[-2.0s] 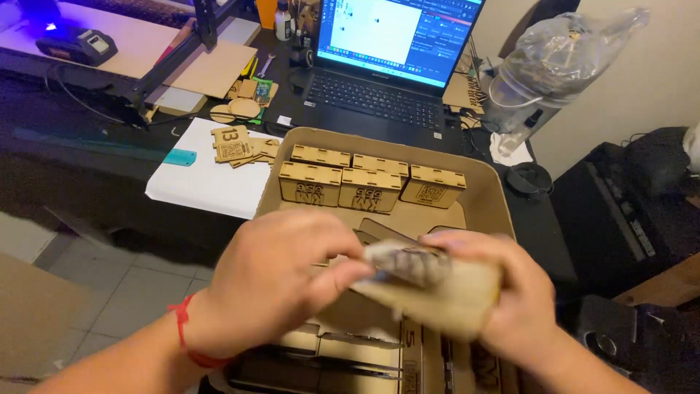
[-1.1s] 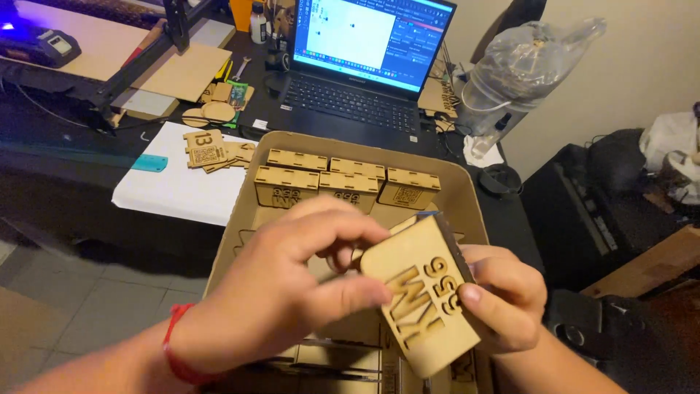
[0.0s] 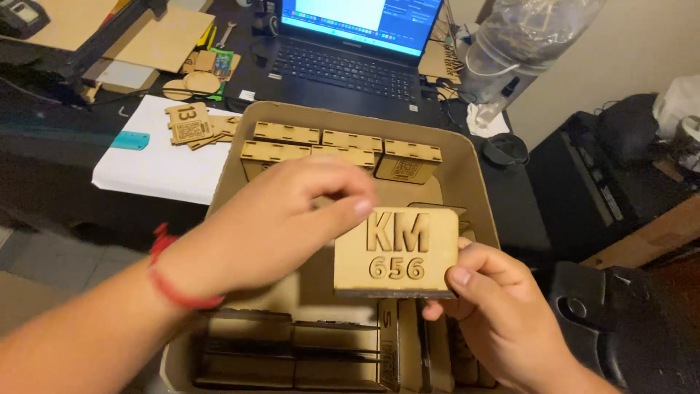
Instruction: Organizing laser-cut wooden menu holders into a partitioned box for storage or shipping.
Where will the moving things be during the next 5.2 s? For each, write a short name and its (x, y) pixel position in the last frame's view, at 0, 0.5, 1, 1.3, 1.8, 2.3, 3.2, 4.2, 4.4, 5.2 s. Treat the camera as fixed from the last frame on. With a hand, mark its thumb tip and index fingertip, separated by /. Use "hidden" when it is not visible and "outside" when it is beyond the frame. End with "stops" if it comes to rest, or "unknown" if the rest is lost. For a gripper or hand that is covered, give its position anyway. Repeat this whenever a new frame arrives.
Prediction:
wooden KM 656 menu holder: (396, 252) (389, 265) (383, 269) (383, 270) (350, 247) (307, 272) (255, 278) stops
wooden KM 656 menu holder: hidden hidden hidden hidden hidden hidden hidden (344, 272) (385, 276) (383, 275)
left hand: (371, 200)/(369, 224) (350, 268)/(359, 232) (347, 251)/(359, 234) (348, 246)/(359, 234) (309, 232)/(313, 227) (261, 311)/(252, 289) (240, 329)/(217, 327) (332, 221)/(333, 235) (356, 307)/(354, 287) (326, 275)/(357, 255)
right hand: (452, 272)/(452, 290) (444, 280)/(450, 305) (431, 289)/(428, 315) (432, 288)/(436, 323) (424, 305)/(412, 288) (439, 349)/(422, 313) (467, 373)/(450, 329) (413, 311)/(366, 253) (435, 341)/(402, 236) (433, 327)/(413, 251)

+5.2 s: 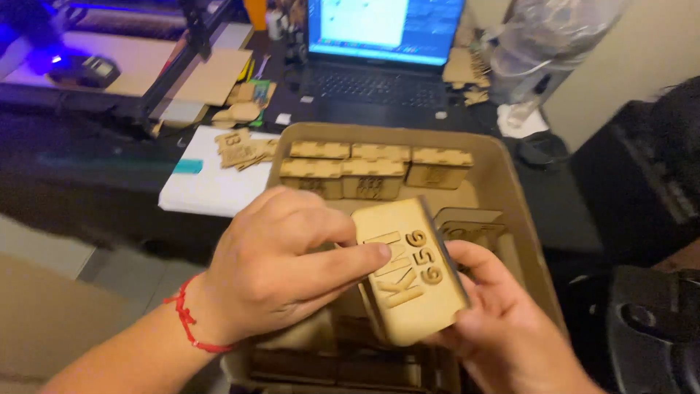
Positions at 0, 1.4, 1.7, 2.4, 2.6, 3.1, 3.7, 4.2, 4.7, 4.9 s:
wooden KM 656 menu holder: (410, 270) (419, 291) (448, 334) (418, 270) (420, 272) (430, 265) (416, 366) (422, 338) (427, 319) (431, 320)
left hand: (357, 267)/(384, 251) (358, 332)/(362, 222) outside/(476, 265) (406, 330)/(422, 195) (408, 330)/(429, 193) (359, 272)/(394, 265) (370, 341)/(388, 332) (393, 390)/(405, 354) (371, 324)/(400, 309) (347, 337)/(407, 322)
right hand: (461, 319)/(442, 251) (444, 281)/(425, 291) (432, 291)/(411, 290) (456, 283)/(458, 281) (453, 293)/(440, 286) (471, 287)/(462, 273) (493, 390)/(484, 368) (446, 374)/(439, 309) (464, 370)/(443, 295) (467, 363)/(448, 297)

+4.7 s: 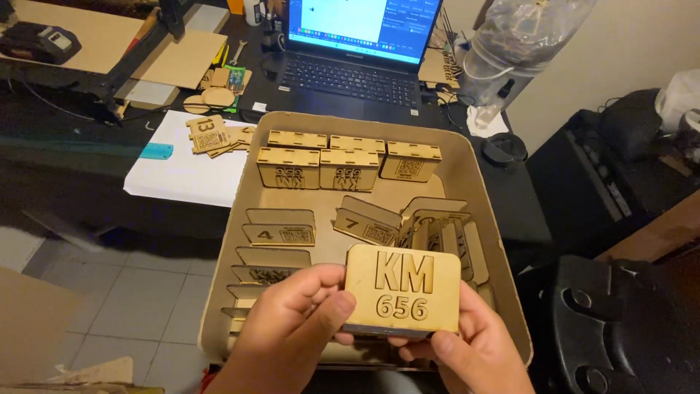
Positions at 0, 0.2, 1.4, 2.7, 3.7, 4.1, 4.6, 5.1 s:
wooden KM 656 menu holder: (401, 291) (406, 291) (407, 295) (414, 267) (409, 180) stops
left hand: (352, 294)/(377, 284) (333, 298)/(384, 293) (353, 303)/(378, 289) (355, 324)/(356, 291) (332, 170)/(348, 162) (324, 173)/(336, 148) (318, 174)/(328, 152) (289, 237)/(296, 219)
right hand: (433, 333)/(415, 273) (435, 329)/(420, 276) (444, 345)/(421, 281) (453, 263)/(470, 286) (423, 185)/(426, 177) (428, 183)/(425, 176) (425, 180)/(419, 177) (425, 194)/(421, 174)

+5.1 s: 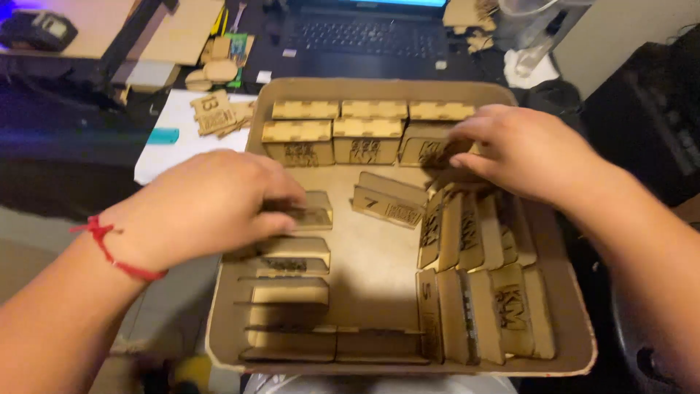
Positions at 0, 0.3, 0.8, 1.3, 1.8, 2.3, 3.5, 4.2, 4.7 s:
wooden KM 656 menu holder: (378, 345) (378, 345) (390, 265) (438, 246) (463, 283) (445, 240) (485, 287) (495, 210) (495, 217)
left hand: (293, 227)/(302, 204) (354, 338)/(329, 333) (354, 230)/(341, 252) (373, 309)/(369, 293) (399, 339)/(375, 303) (375, 226)/(361, 243) (390, 322)/(406, 287) (417, 258)/(422, 190) (419, 264)/(424, 202)
right hand: (456, 163)/(450, 138) (443, 285)/(424, 243) (439, 266)/(416, 216) (509, 283)/(497, 233) (561, 293)/(556, 291) (509, 273)/(526, 205) (607, 317)/(600, 305) (554, 243)/(599, 237) (565, 242)/(602, 241)

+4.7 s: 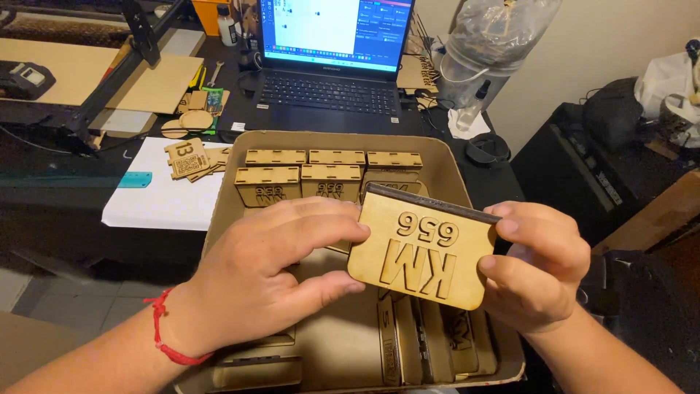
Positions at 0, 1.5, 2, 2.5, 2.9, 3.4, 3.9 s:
wooden KM 656 menu holder: (422, 247) (398, 179) (403, 166) (386, 184) stops
left hand: (360, 284)/(360, 235) (294, 371)/(288, 341) stops
right hand: (470, 264)/(492, 261) (420, 186)/(410, 153) (427, 167)/(412, 147) (404, 197)/(400, 177) (409, 184)/(406, 177) (399, 191)/(394, 153) (398, 194)/(396, 177)

